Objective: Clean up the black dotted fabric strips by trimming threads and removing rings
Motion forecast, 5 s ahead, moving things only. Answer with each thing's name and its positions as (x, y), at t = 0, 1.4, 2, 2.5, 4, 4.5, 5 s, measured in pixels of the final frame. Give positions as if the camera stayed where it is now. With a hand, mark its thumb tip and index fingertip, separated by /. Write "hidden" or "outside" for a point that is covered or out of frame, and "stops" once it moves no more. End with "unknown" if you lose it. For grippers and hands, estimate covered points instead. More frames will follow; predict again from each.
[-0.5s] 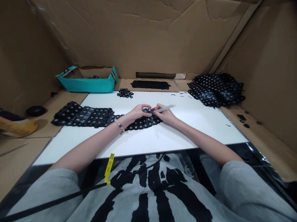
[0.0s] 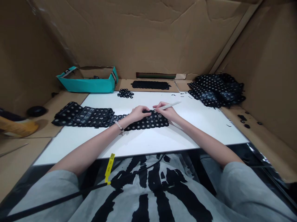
white pen-shaped trimming knife: (167, 107) (166, 108) (164, 108) (162, 110) stops

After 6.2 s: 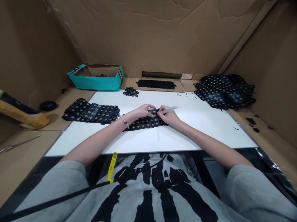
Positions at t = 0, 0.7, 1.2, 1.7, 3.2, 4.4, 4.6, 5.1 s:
white pen-shaped trimming knife: (168, 110) (175, 105) (171, 110) (168, 112) (167, 114) (170, 110) stops
left hand: (155, 117)/(156, 110) (154, 113)/(153, 113) (155, 113)/(153, 114) (154, 114)/(153, 115) (154, 117)/(157, 112) (155, 116)/(151, 115) stops
right hand: (159, 113)/(161, 114) (162, 106)/(164, 108) (160, 111)/(159, 112) stops

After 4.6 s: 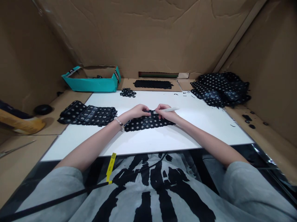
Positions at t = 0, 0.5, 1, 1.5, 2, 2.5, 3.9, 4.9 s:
black perforated strip: (149, 122) (149, 122) (150, 122) (149, 121) (150, 121) (154, 121) (155, 120) (160, 120)
left hand: (152, 115)/(149, 115) (151, 118)/(150, 114) (151, 118)/(153, 111) (150, 118)/(154, 113) (150, 116)/(152, 112) (152, 114)/(150, 114) (152, 117)/(153, 111) (152, 114)/(151, 113)

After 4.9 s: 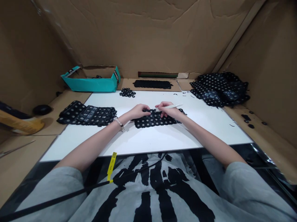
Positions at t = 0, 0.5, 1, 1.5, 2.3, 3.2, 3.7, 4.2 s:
white pen-shaped trimming knife: (169, 107) (167, 110) (168, 110) (165, 113) (169, 108) (165, 112) stops
right hand: (158, 108)/(160, 110) (156, 110)/(157, 113) (158, 112)/(158, 114) (155, 113)/(157, 115) (161, 112)/(163, 114) (155, 111)/(156, 113) (155, 113)/(157, 115) (154, 112)/(155, 115)

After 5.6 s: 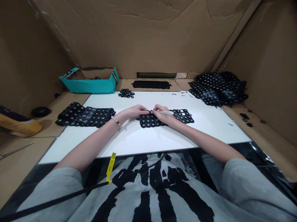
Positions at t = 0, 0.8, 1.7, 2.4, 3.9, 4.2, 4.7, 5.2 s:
white pen-shaped trimming knife: (164, 112) (165, 110) (168, 107) (167, 107) (164, 110) (163, 112) stops
left hand: (150, 114)/(149, 115) (150, 117)/(150, 110) (151, 111)/(145, 113) (152, 111)/(147, 114) (151, 115)/(151, 109) stops
right hand: (153, 111)/(154, 113) (155, 112)/(155, 114) (158, 109)/(160, 111) (156, 107)/(157, 110) (154, 111)/(156, 113) stops

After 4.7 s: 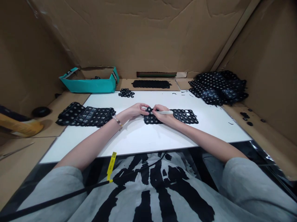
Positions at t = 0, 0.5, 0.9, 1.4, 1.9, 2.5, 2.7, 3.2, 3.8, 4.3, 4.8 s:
left hand: (150, 115)/(150, 108) (150, 114)/(150, 108) (150, 115)/(146, 114) (148, 117)/(142, 117) (148, 115)/(144, 116) (148, 116)/(143, 115) (148, 116)/(142, 115) (149, 113)/(143, 114) (149, 115)/(142, 113) (149, 115)/(143, 114) (151, 117)/(147, 114)

